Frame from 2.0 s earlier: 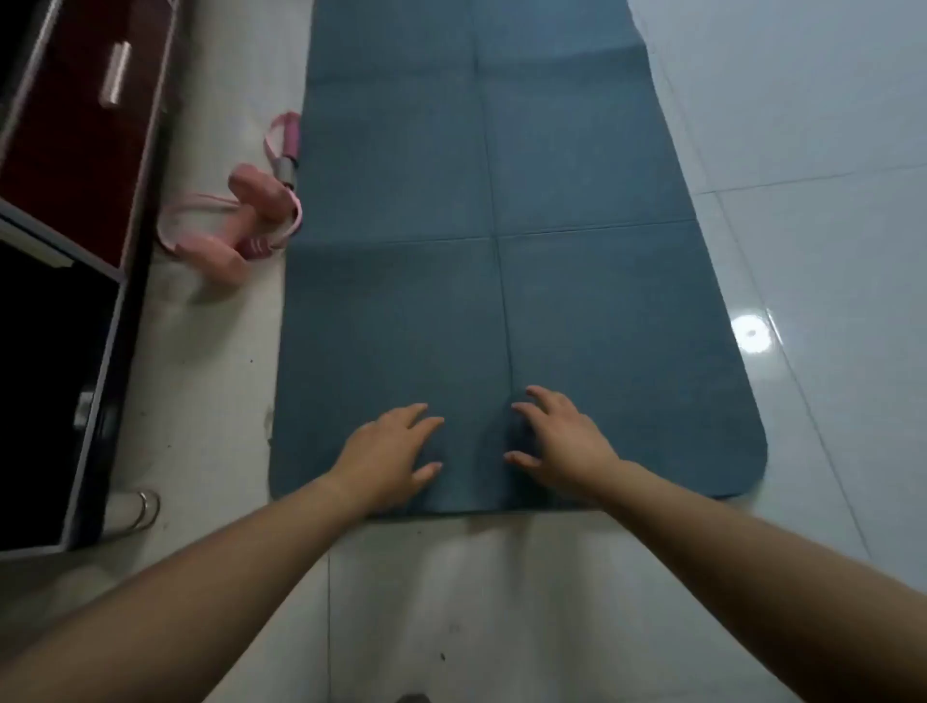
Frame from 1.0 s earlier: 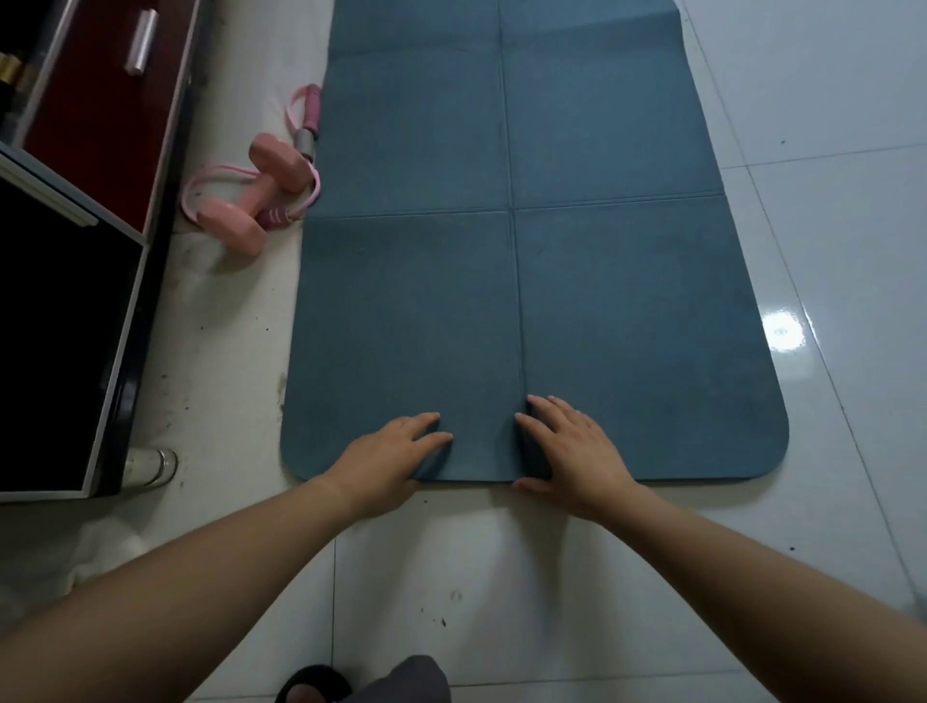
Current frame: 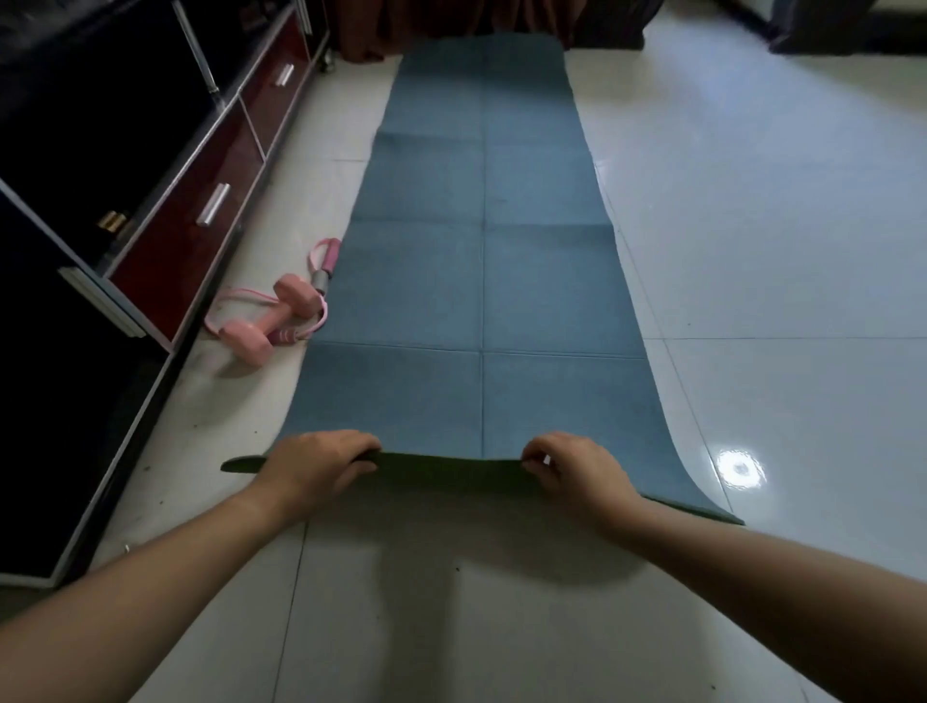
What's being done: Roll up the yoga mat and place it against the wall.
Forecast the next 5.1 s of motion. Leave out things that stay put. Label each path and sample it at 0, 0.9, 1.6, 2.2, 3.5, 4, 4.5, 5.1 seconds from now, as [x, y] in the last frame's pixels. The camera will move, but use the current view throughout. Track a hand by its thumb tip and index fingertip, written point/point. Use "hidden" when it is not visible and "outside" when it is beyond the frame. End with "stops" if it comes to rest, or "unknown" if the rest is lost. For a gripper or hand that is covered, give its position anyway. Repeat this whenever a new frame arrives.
blue and green yoga mat: [485, 297] [490, 314] [511, 329] [504, 331] [504, 340] [505, 340] [507, 344] [507, 377]
left hand: [371, 468]/[375, 453] [360, 496]/[355, 491] [411, 485]/[417, 454] [442, 468]/[450, 413] [450, 518]/[456, 450] [449, 528]/[453, 472] [439, 523]/[452, 489] [452, 567]/[458, 533]
right hand: [526, 453]/[521, 449] [550, 496]/[549, 491] [583, 482]/[585, 470] [551, 444]/[538, 416] [532, 502]/[532, 436] [542, 520]/[523, 459] [555, 520]/[535, 483] [553, 573]/[533, 508]

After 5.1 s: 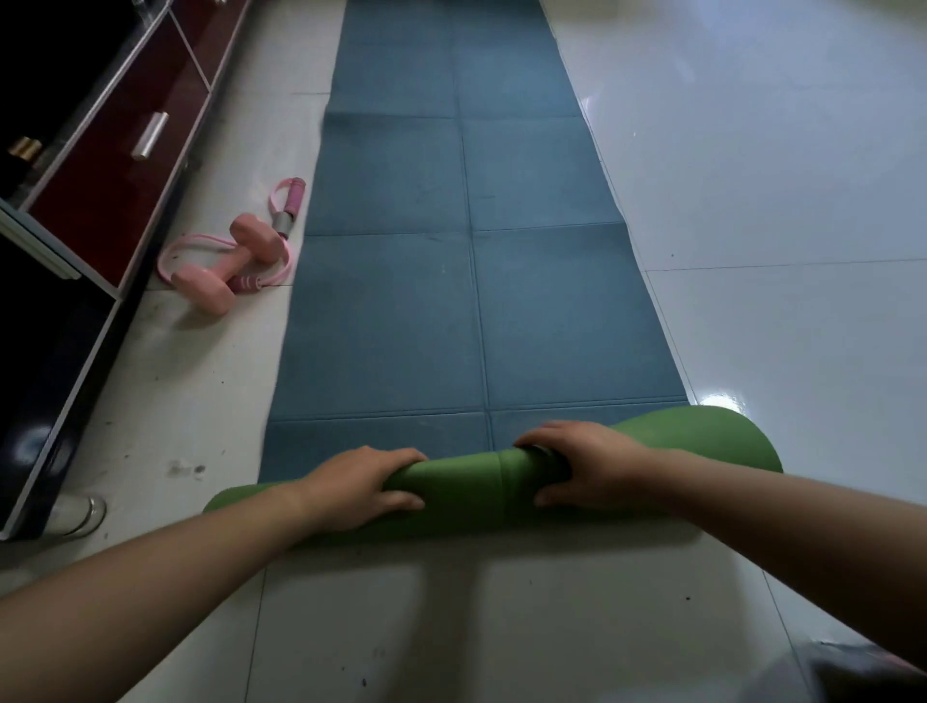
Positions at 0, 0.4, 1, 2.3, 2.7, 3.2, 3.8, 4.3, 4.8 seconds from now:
blue and green yoga mat: [478, 304] [475, 301] [477, 282] [473, 291] [472, 314] [473, 304] [469, 279] [470, 272] [472, 293]
left hand: [427, 499]/[434, 467] [430, 476]/[436, 415] [428, 401]/[429, 364] [415, 474]/[425, 438] [413, 469]/[431, 410] [420, 433]/[430, 378] [427, 425]/[429, 351] [420, 427]/[418, 369] [422, 471]/[424, 418]
right hand: [530, 499]/[510, 439] [516, 457]/[511, 414] [501, 431]/[503, 360] [521, 473]/[514, 436] [515, 454]/[512, 390] [485, 451]/[490, 378] [504, 431]/[506, 343] [505, 418]/[507, 366] [531, 462]/[527, 414]

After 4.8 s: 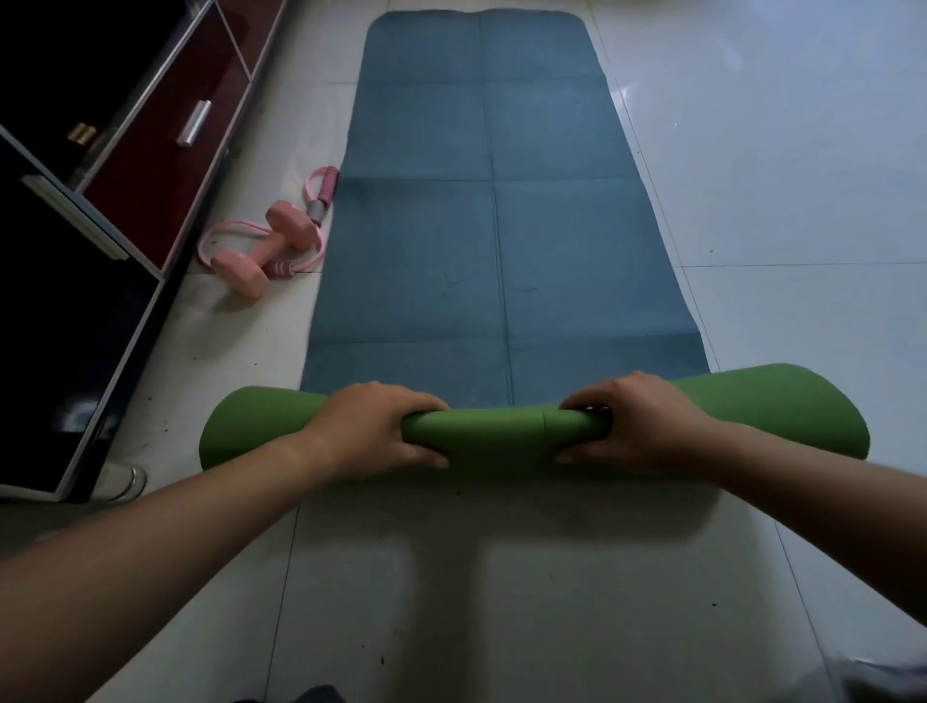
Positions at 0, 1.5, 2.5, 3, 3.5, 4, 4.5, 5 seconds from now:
blue and green yoga mat: [504, 283] [501, 264] [502, 305] [500, 292] [500, 267] [499, 262] [498, 263] [502, 319]
left hand: [448, 459]/[451, 406] [440, 432]/[447, 352] [420, 468]/[442, 401] [449, 446]/[443, 369] [447, 393]/[444, 336] [432, 423]/[444, 335] [429, 421]/[443, 350] [422, 485]/[446, 403]
right hand: [558, 455]/[555, 407] [540, 421]/[530, 339] [552, 458]/[537, 396] [543, 380]/[562, 333] [530, 386]/[534, 319] [535, 416]/[529, 325] [542, 413]/[533, 341] [557, 473]/[537, 401]

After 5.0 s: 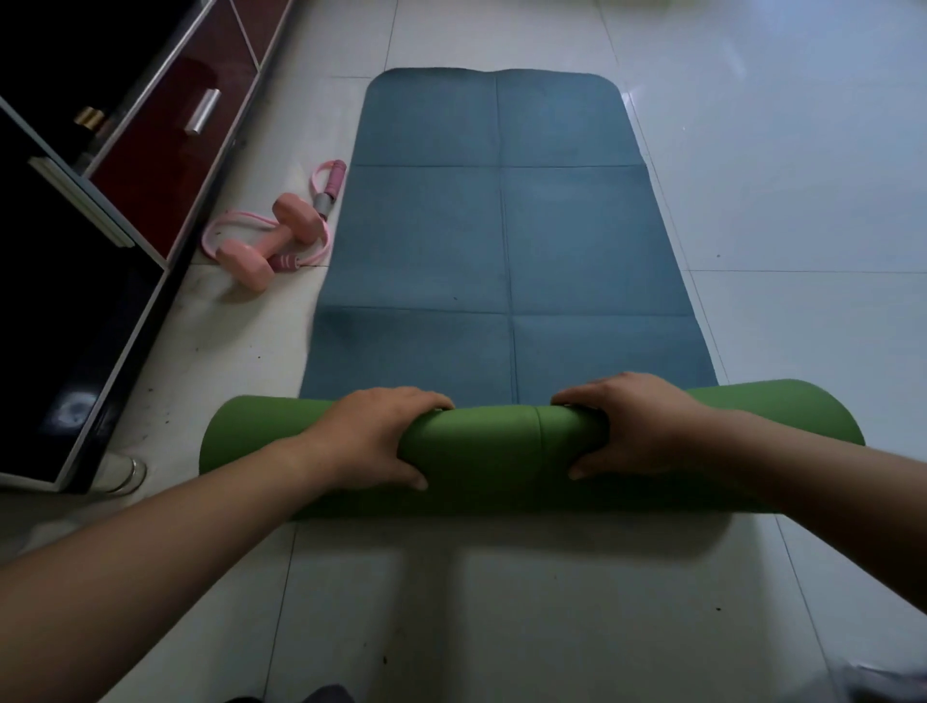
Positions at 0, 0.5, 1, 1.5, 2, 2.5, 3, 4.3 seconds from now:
blue and green yoga mat: [514, 316] [512, 304] [511, 285] [510, 279] [512, 274] [516, 300] [517, 346] [516, 297]
left hand: [430, 482]/[456, 399] [445, 452]/[451, 373] [451, 435]/[451, 348] [443, 447]/[453, 345] [438, 435]/[450, 350] [429, 459]/[446, 379] [432, 483]/[446, 391] [446, 435]/[450, 341]
right hand: [567, 473]/[547, 400] [554, 402]/[564, 325] [532, 397]/[540, 331] [546, 445]/[535, 338] [546, 431]/[535, 346] [553, 450]/[542, 376] [553, 467]/[543, 389] [546, 433]/[548, 334]

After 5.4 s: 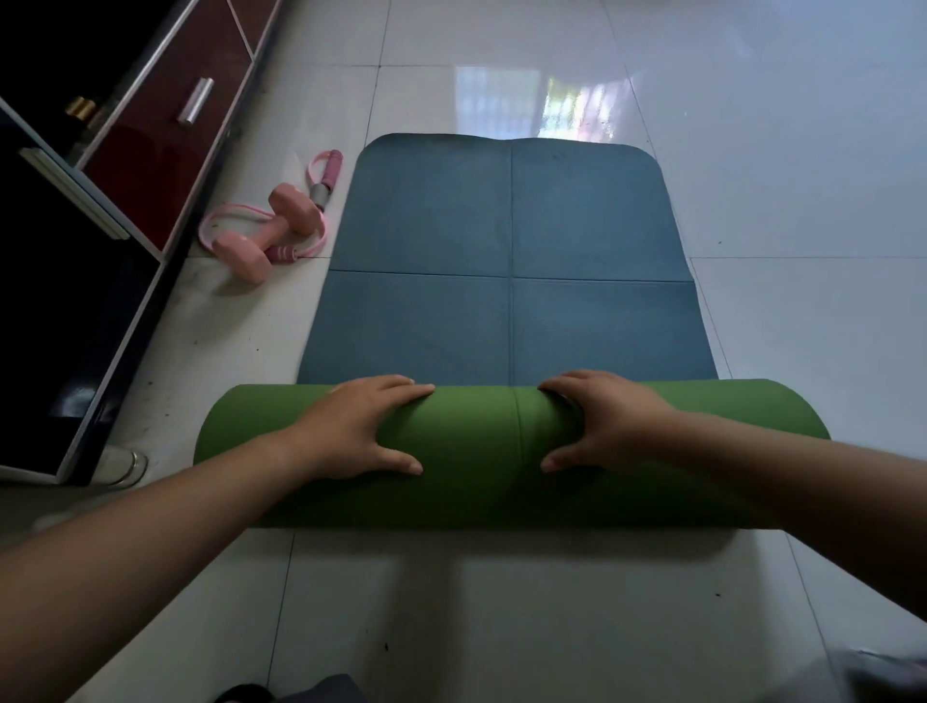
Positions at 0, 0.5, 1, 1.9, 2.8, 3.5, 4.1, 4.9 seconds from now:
blue and green yoga mat: [510, 355] [509, 330] [508, 304] [510, 309] [522, 359] [522, 326] [522, 319] [526, 394]
left hand: [422, 468]/[434, 380] [434, 426]/[439, 353] [439, 413]/[432, 325] [431, 443]/[426, 357] [434, 412]/[438, 353] [465, 394]/[468, 322] [451, 415]/[467, 323] [429, 480]/[454, 397]
right hand: [536, 466]/[533, 381] [531, 417]/[542, 340] [524, 381]/[541, 310] [548, 440]/[538, 353] [555, 424]/[558, 350] [534, 379]/[557, 308] [552, 424]/[549, 320] [552, 483]/[547, 402]

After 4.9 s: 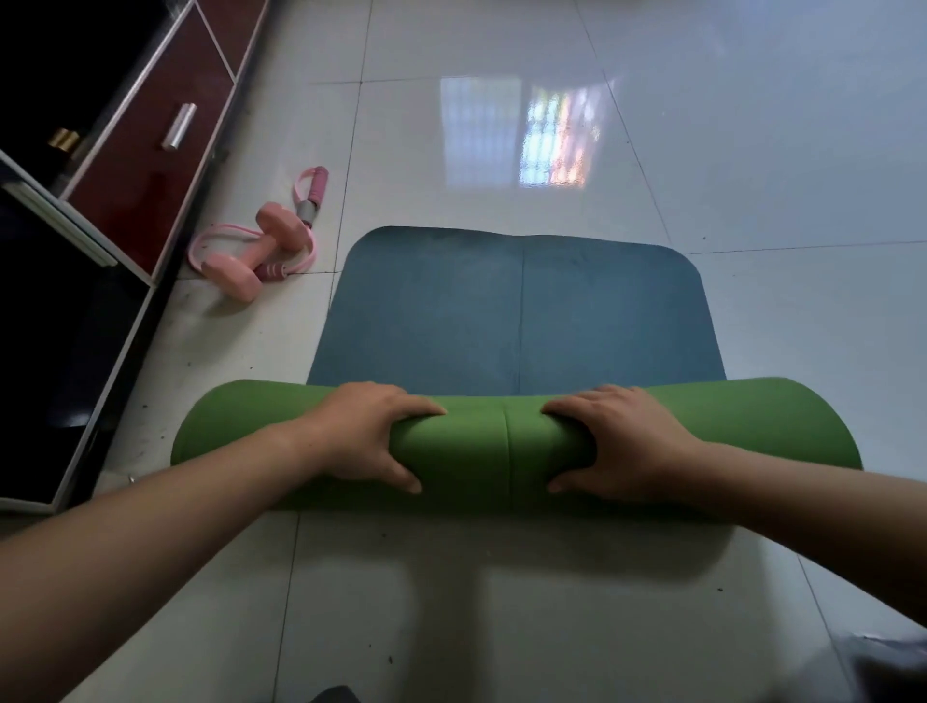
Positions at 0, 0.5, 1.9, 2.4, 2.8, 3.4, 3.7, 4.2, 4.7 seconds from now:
blue and green yoga mat: [516, 399] [511, 371] [510, 338] [512, 418] [505, 402] [506, 365] [506, 358] [508, 369] [510, 432]
left hand: [423, 490]/[445, 405] [446, 452]/[461, 370] [427, 409]/[428, 338] [435, 472]/[442, 378] [439, 486]/[468, 370] [437, 423]/[445, 326] [439, 422]/[449, 313] [429, 438]/[443, 360] [431, 486]/[446, 381]
right hand: [545, 487]/[538, 405] [547, 381]/[575, 333] [543, 404]/[548, 334] [553, 472]/[545, 374] [544, 448]/[545, 357] [526, 406]/[533, 323] [536, 415]/[532, 308] [536, 425]/[530, 341] [544, 478]/[528, 380]

